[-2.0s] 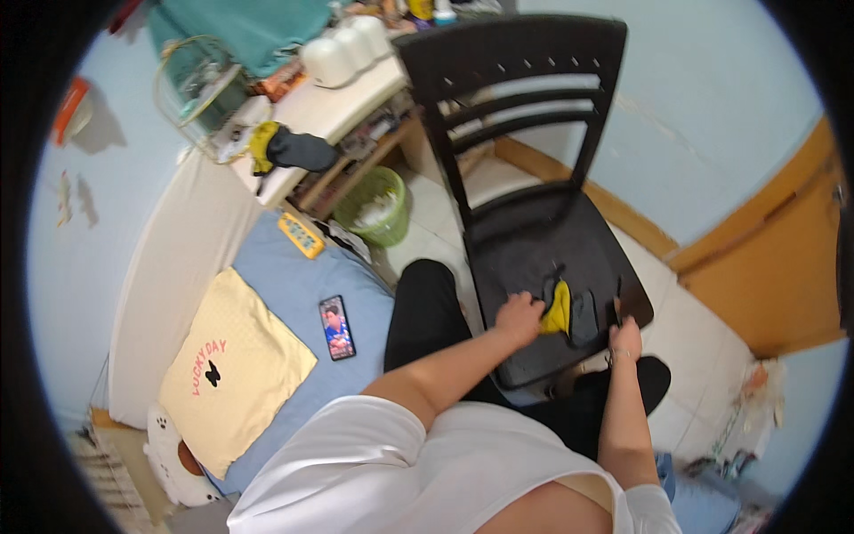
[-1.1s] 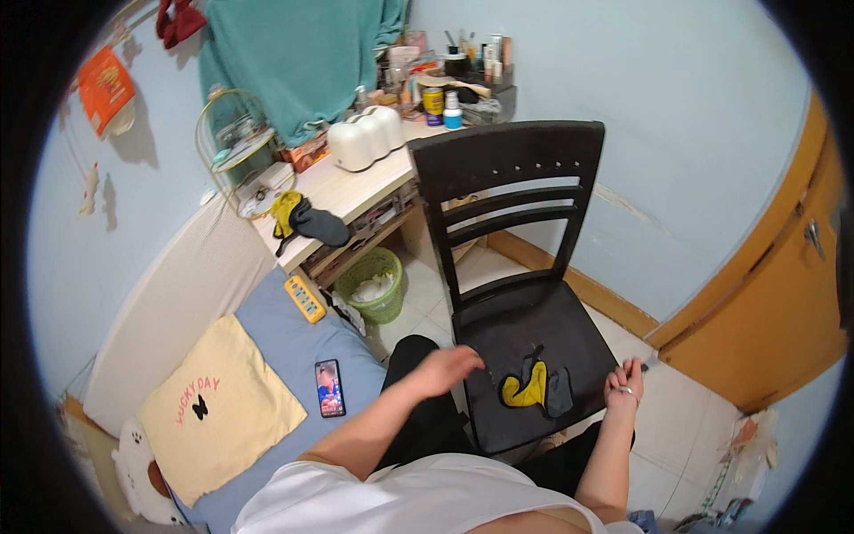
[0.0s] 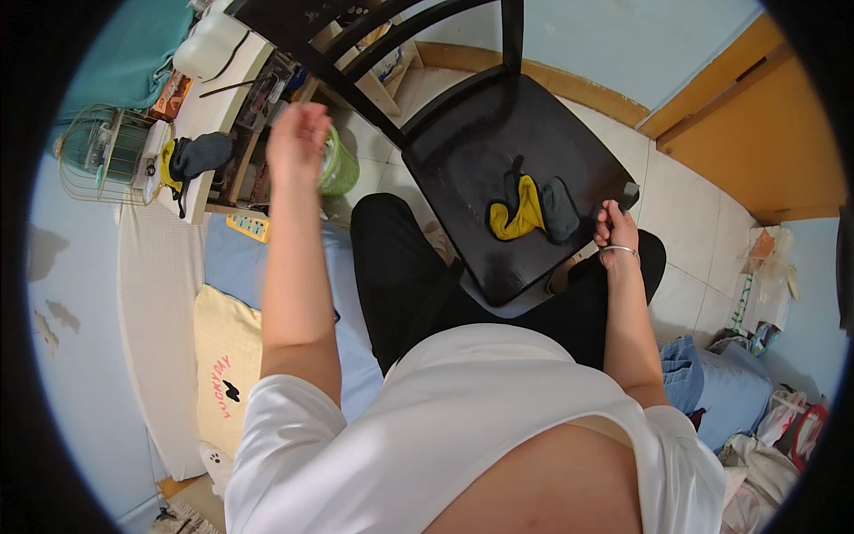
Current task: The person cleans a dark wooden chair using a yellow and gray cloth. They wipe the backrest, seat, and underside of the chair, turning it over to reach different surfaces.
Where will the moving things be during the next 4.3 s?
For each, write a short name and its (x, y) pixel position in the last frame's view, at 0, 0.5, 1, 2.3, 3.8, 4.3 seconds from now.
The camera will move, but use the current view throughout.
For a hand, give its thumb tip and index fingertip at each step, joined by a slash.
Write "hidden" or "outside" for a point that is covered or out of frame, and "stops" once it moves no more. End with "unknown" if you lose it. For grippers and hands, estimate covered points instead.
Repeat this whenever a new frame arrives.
dark wooden chair: (464, 107) (464, 107) (464, 107) (459, 106) (512, 93) (531, 105)
yellow and gray cloth: (531, 210) (516, 183) (451, 133) (395, 152) (479, 202) (498, 208)
black-handled metal scraper: (624, 202) (627, 224) (605, 212) (623, 229) (671, 189) (667, 140)
left hand: (298, 110)/(307, 108) (517, 209)/(518, 178) (469, 136)/(449, 119) (387, 134)/(364, 130) (494, 190)/(466, 181) (513, 202)/(481, 190)
right hand: (612, 199)/(605, 204) (614, 222)/(608, 227) (591, 213)/(586, 220) (602, 225)/(607, 230) (660, 186)/(656, 189) (653, 137)/(651, 139)

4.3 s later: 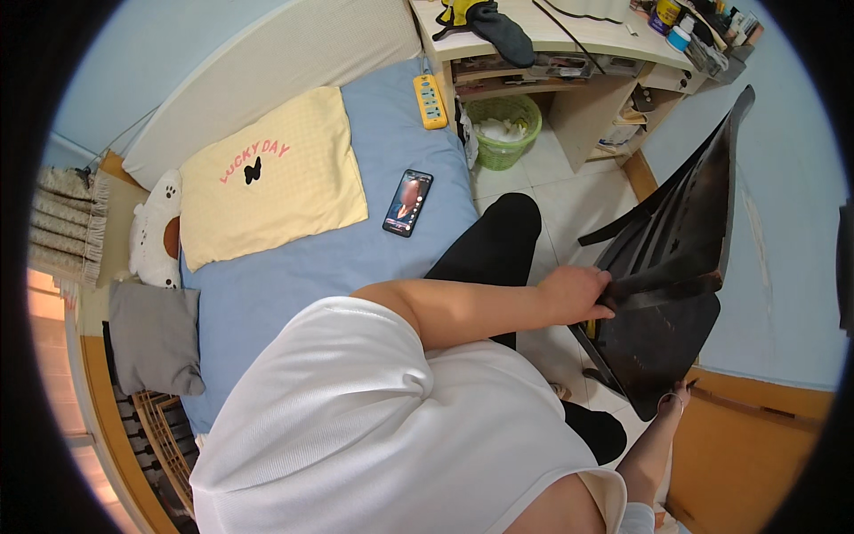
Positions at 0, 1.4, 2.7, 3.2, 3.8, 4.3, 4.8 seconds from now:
yellow and gray cloth: (598, 310) (603, 193) (681, 101) (764, 222) (763, 148) (739, 106) (718, 125)
black-handled metal scraper: (689, 386) (637, 424) (609, 360) (606, 370) (609, 390) (598, 380) (604, 370)
left hand: (605, 316)/(595, 288) (621, 178)/(625, 175) (696, 128)/(683, 131) (765, 208)/(741, 204) (770, 123)/(759, 123) (755, 89)/(742, 82) (730, 105)/(723, 95)
right hand: (684, 374)/(681, 374) (625, 424)/(624, 420) (597, 361)/(594, 358) (596, 373)/(591, 370) (599, 390)/(595, 388) (587, 380)/(590, 376) (591, 371)/(592, 364)

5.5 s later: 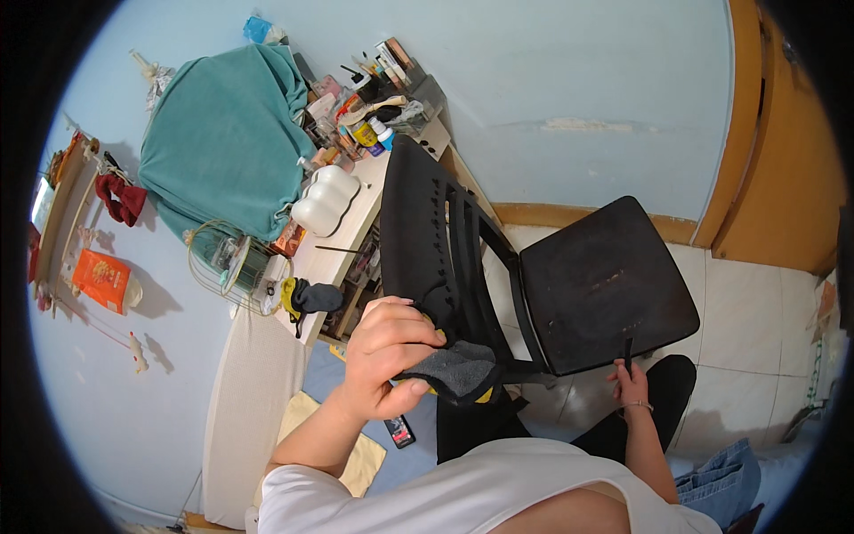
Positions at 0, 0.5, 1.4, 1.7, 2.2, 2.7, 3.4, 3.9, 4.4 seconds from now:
dark wooden chair: (514, 294) (514, 294) (514, 294) (514, 294) (514, 294) (514, 294) (531, 277) (507, 272) (512, 282)
yellow and gray cloth: (456, 371) (452, 360) (410, 200) (421, 186) (455, 244) (374, 286) (489, 253) (485, 251) (502, 266)
black-handled metal scraper: (628, 352) (640, 348) (657, 310) (659, 309) (659, 299) (666, 308) (647, 341) (621, 378) (611, 384)
left hand: (433, 378)/(432, 351) (434, 366)/(428, 337) (433, 181)/(429, 170) (439, 174)/(431, 167) (460, 228)/(448, 222) (348, 247)/(358, 246) (476, 229)/(462, 226) (476, 220)/(467, 208) (478, 238)/(475, 239)
right hand: (622, 364)/(619, 361) (627, 348)/(624, 349) (650, 309)/(643, 316) (652, 308)/(646, 314) (648, 301)/(643, 304) (654, 313)/(648, 316) (651, 345)/(648, 352) (619, 360)/(622, 349) (609, 362)/(611, 350)

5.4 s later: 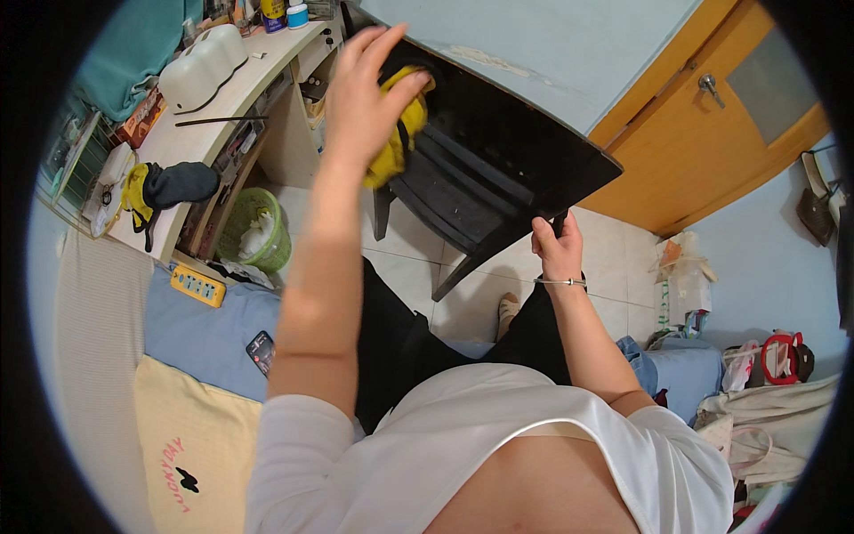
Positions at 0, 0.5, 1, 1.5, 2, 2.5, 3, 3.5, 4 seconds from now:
dark wooden chair: (467, 174) (488, 163) (551, 150) (577, 160) (561, 157) (561, 157) (561, 157) (561, 157) (573, 163)
yellow and gray cloth: (398, 127) (430, 104) (550, 131) (592, 152) (567, 252) (609, 277) (628, 257) (682, 144) (563, 79)
black-handled metal scraper: (558, 224) (593, 202) (644, 156) (650, 179) (616, 224) (619, 215) (626, 196) (492, 35) (509, 47)
left hand: (422, 75)/(403, 31) (474, 71)/(455, 41) (568, 96)/(568, 72) (613, 118)/(614, 95) (578, 216)/(588, 200) (629, 243)/(631, 238) (643, 209)/(642, 203) (514, 34)/(512, 34) (524, 53)/(525, 50)
right hand: (534, 218)/(537, 207) (573, 196)/(575, 189) (633, 152)/(630, 151) (643, 174)/(639, 171) (611, 232)/(608, 217) (626, 264)/(638, 238) (626, 252)/(637, 229) (695, 130)/(696, 125) (555, 80)/(570, 58)

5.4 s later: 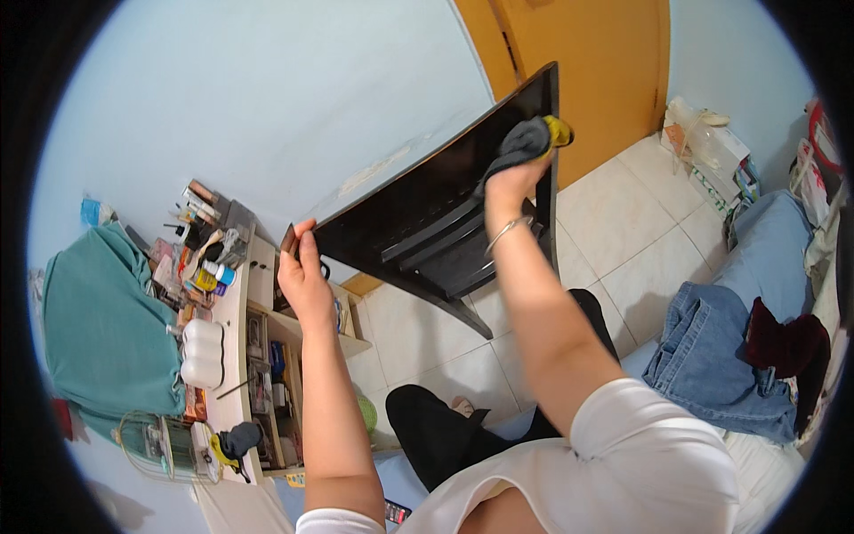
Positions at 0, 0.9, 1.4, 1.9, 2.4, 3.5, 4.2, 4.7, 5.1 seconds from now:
dark wooden chair: (447, 227) (475, 216) (460, 217) (476, 213) (463, 219) stops
yellow and gray cloth: (530, 143) (361, 251) (544, 169) (396, 272) (511, 197) (429, 295) (402, 358) (387, 366) (307, 385)
black-handled metal scraper: (290, 242) (295, 238) (299, 235) (299, 232) (304, 238) (300, 241) (347, 359) (318, 377) (355, 332)
left hand: (306, 234)/(310, 223) (318, 223)/(321, 212) (314, 225)/(316, 212) (313, 228)/(316, 215) (316, 232)/(317, 221) (309, 235)/(310, 222) (363, 348)/(385, 326) (340, 355)/(361, 332) (289, 370)/(276, 356)
right hand: (547, 140)/(541, 125) (378, 265)/(359, 240) (539, 176)/(548, 150) (404, 270)/(391, 252) (531, 190)/(507, 171) (447, 301)/(430, 274) (401, 358)/(387, 337) (384, 362)/(383, 352) (396, 325)/(402, 323)

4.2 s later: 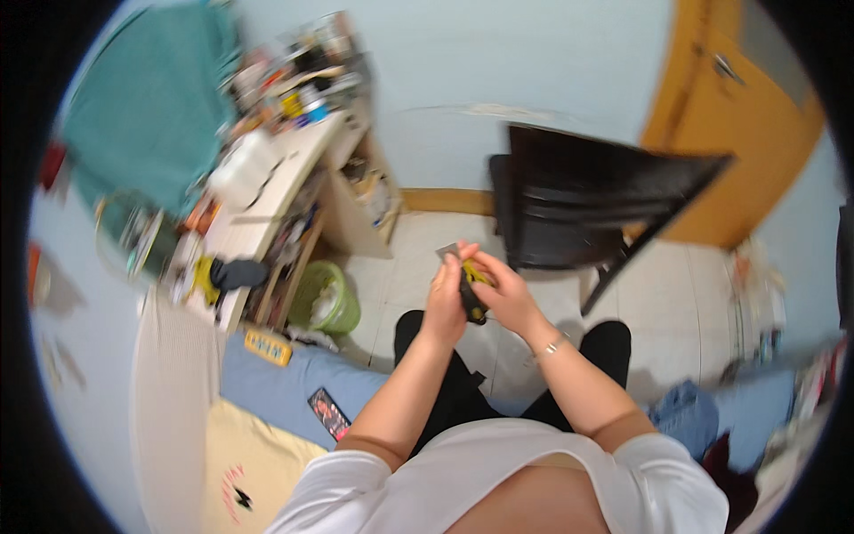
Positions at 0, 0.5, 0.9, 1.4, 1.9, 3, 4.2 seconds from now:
yellow and gray cloth: (474, 287) (451, 286) (352, 258) (292, 247) (348, 354) (585, 281) (646, 275)
black-handled metal scraper: (451, 256) (417, 253) (491, 236) (492, 251) (274, 211) (264, 228) (264, 228)
thin black stick: (264, 219) (264, 219) (264, 219) (269, 207) (316, 301) (615, 260) (691, 248)
left hand: (446, 256)/(475, 249) (416, 248)/(443, 241) (346, 233)/(338, 212) (295, 208)/(293, 207) (335, 332)/(338, 324) (601, 267)/(604, 234) (625, 305)/(633, 255)
right hand: (473, 287)/(471, 260) (450, 281)/(457, 271) (484, 255)/(490, 256) (486, 273)/(487, 272) (305, 212)/(297, 201) (595, 290)/(595, 270) (666, 235)/(654, 245)

